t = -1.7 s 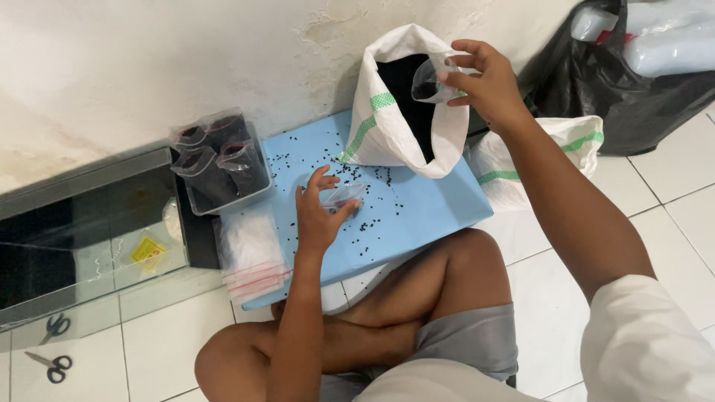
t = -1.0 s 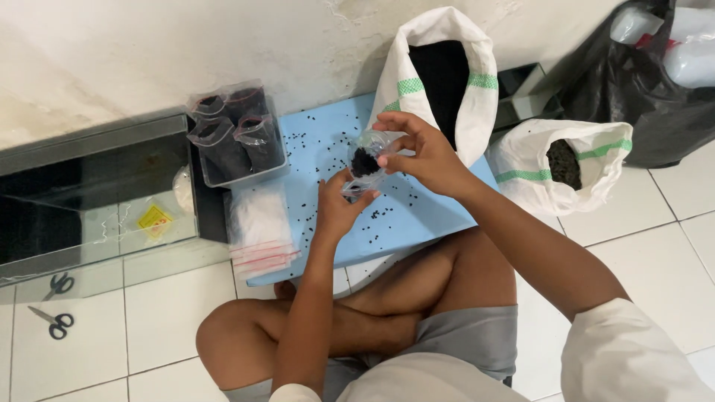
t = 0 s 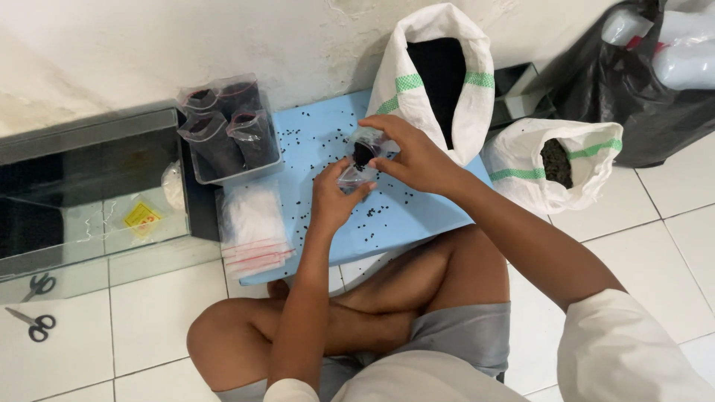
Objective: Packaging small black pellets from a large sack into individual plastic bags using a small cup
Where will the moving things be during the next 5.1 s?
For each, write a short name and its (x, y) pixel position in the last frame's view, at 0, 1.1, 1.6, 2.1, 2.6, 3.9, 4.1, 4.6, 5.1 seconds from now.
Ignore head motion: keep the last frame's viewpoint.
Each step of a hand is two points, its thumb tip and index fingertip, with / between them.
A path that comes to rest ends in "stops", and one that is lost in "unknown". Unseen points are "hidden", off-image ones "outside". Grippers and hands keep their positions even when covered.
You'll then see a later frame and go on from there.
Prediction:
small clear plastic cup: (366, 146) (362, 149) (363, 149) (363, 151) (361, 153) (358, 157) (351, 160) (427, 76) (444, 84)
left hand: (375, 181)/(354, 159) (373, 182)/(360, 167) (374, 180)/(360, 167) (374, 180)/(361, 167) (373, 180)/(360, 168) (369, 181)/(355, 170) (367, 184)/(354, 172) (370, 187)/(358, 167) (358, 180)/(356, 181)
right hand: (372, 157)/(361, 120) (372, 169)/(353, 136) (373, 170)/(353, 138) (372, 171)/(351, 139) (372, 172)/(350, 145) (367, 177)/(345, 157) (363, 180)/(342, 172) (420, 108)/(435, 67) (454, 122)/(460, 98)

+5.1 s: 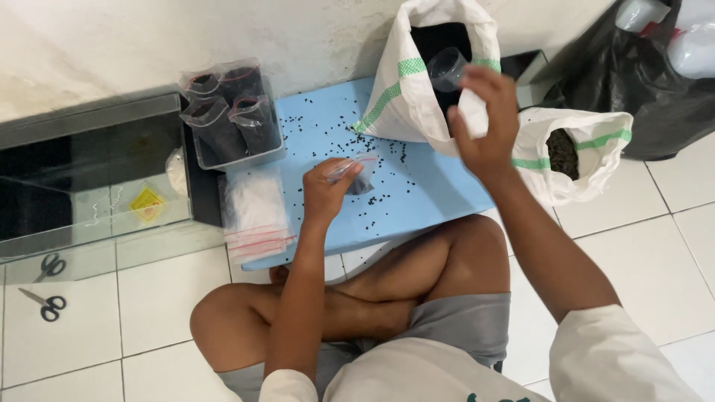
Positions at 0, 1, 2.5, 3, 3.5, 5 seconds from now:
left hand: (359, 167)/(357, 168) (346, 184)/(337, 169) (343, 158)/(343, 165) (337, 152)/(339, 157) (381, 188)/(335, 148) (377, 182)/(341, 146)
right hand: (454, 106)/(461, 82) (380, 171)/(376, 150) (370, 178)/(374, 177) (365, 179)/(369, 178) (449, 68)/(455, 47) (428, 84)/(419, 73)

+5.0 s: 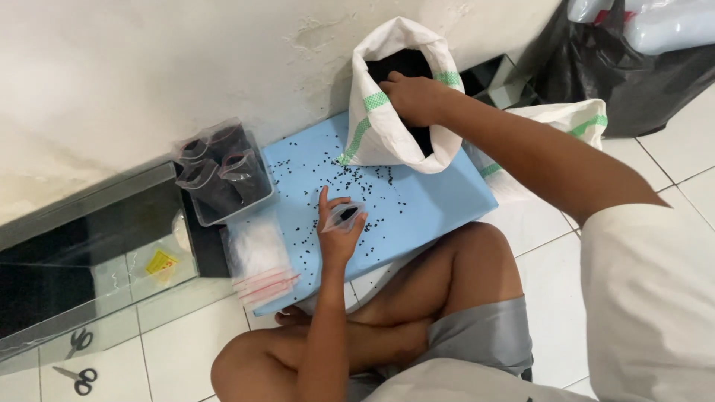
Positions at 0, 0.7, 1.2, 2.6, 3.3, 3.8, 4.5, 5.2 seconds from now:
small clear plastic cup: hidden hidden hidden (413, 86) (396, 193) (395, 189) hidden hidden
small clear zip bag: (343, 218) (342, 219) (345, 218) (345, 215) (344, 214) (344, 216) (334, 203) (336, 221)
left hand: (364, 214)/(324, 187) (360, 217)/(322, 190) (365, 215)/(327, 189) (365, 211)/(327, 186) (364, 213)/(329, 186) (364, 214)/(330, 186) (357, 204)/(332, 178) (363, 230)/(315, 189)
right hand: (394, 115)/(384, 107) (398, 89)/(385, 77) (403, 124)/(401, 113) (431, 69)/(412, 60) (401, 181)/(387, 176) (391, 178)/(391, 165) (342, 204)/(351, 205) (341, 212)/(345, 213)

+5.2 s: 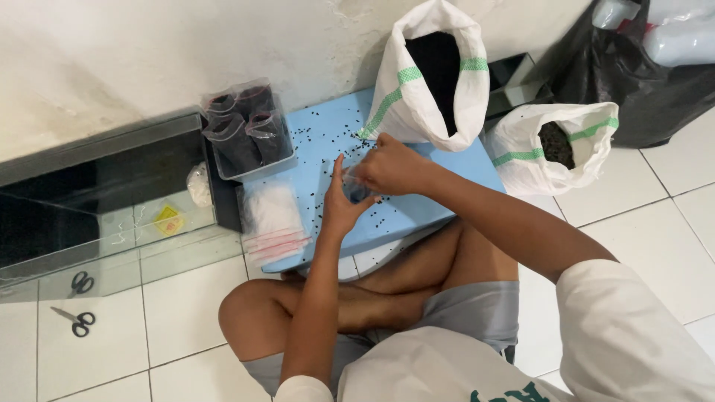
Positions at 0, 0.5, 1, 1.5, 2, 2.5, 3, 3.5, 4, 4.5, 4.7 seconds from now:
small clear zip bag: (356, 186) (356, 183) (357, 181) (354, 180) (349, 178) (352, 179) (348, 181) (350, 170) stops
left hand: (382, 197)/(339, 154) (376, 195)/(354, 167) (377, 188)/(352, 155) (373, 187)/(353, 160) (369, 186)/(350, 159) (367, 186)/(352, 164) (366, 183)/(350, 160) (374, 193)/(337, 139) (369, 181)/(340, 146) (369, 177)/(342, 152) (370, 178)/(344, 152)
right hand: (362, 179)/(366, 181) (359, 176)/(360, 171) (363, 185)/(371, 186) (359, 176)/(368, 179) (354, 180)/(361, 184) (356, 167)/(349, 167) (348, 174)/(349, 174) (353, 162)/(353, 162) (354, 169)/(355, 171) (400, 186)/(395, 173) (375, 163)/(366, 163)

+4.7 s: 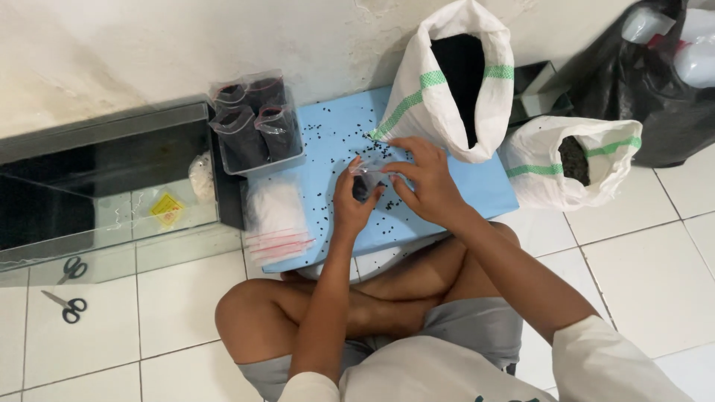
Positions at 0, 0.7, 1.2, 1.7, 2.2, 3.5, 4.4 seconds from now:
small clear plastic cup: (432, 172) (432, 172) (432, 172) hidden hidden (429, 175) (393, 175)
left hand: (383, 184)/(359, 156) (381, 185)/(355, 154) (389, 193)/(352, 157) (391, 192)/(350, 152) (389, 191)/(343, 151) (388, 192)/(355, 157) (386, 191)/(355, 155)
right hand: (393, 172)/(383, 172) (380, 169)/(376, 173) (382, 185)/(362, 157) (380, 187)/(369, 169) (377, 182)/(371, 171) (427, 196)/(447, 162) (393, 199)/(382, 148)

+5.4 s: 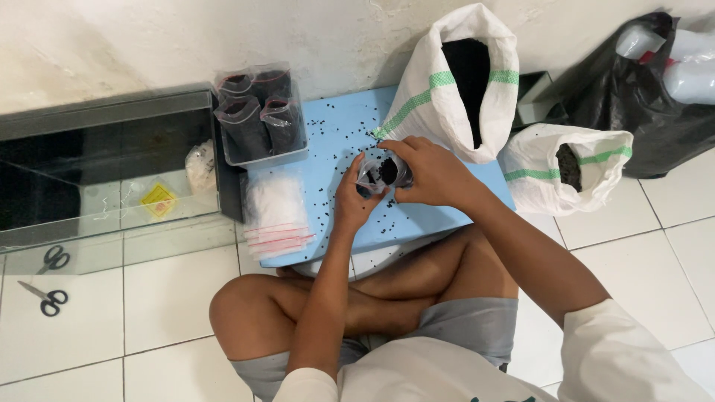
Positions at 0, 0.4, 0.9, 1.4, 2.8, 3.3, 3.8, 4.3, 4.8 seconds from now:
small clear plastic cup: (392, 171) (394, 172) (392, 172) (391, 173) (426, 172) (427, 180) (427, 184) stops
right hand: (398, 195)/(383, 146) (400, 194)/(381, 146) (400, 192)/(382, 150) (398, 193)/(379, 152) (413, 193)/(432, 149) (422, 191)/(445, 155) (372, 188)/(376, 184) (375, 167)/(377, 166) (375, 170)/(385, 171)

